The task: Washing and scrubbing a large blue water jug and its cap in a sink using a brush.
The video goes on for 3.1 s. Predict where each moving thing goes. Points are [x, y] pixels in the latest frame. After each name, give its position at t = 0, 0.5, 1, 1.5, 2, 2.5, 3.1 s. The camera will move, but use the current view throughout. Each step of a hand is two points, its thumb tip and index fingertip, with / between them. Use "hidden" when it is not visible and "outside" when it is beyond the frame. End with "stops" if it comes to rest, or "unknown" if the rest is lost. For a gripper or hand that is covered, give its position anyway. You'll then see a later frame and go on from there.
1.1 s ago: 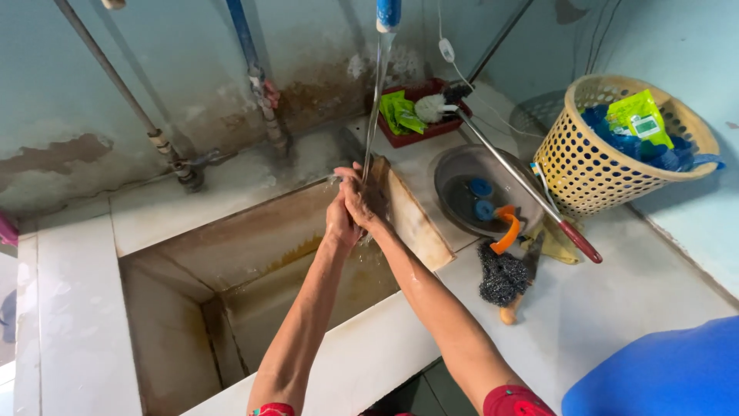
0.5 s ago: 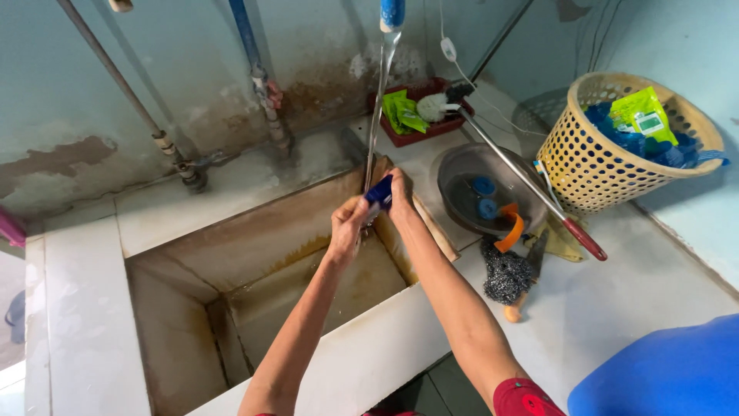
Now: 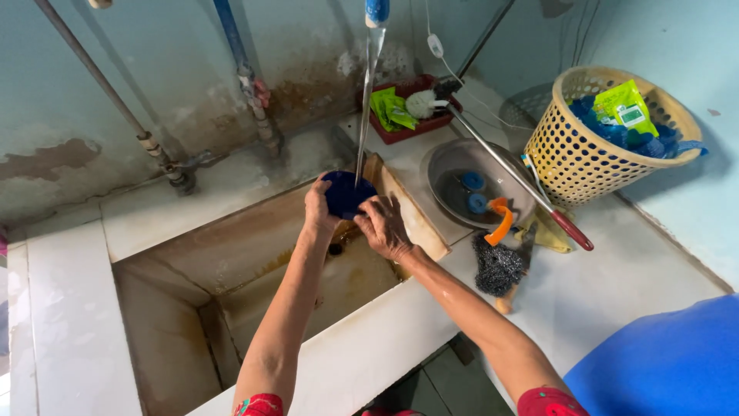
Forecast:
dark blue round jug cap: [346, 194] [366, 198] [365, 210] [355, 197] [341, 209] [352, 251] [335, 264]
left hand: [327, 180]/[334, 168] [343, 182]/[349, 175] [339, 191]/[346, 184] [336, 185]/[349, 182] [331, 180]/[348, 177] [347, 229]/[353, 221] [279, 266]/[278, 266]
right hand: [356, 218]/[362, 204] [357, 231]/[345, 199] [359, 230]/[347, 198] [363, 173]/[363, 169] [342, 189]/[333, 173] [342, 215]/[337, 232] [304, 274]/[307, 229]

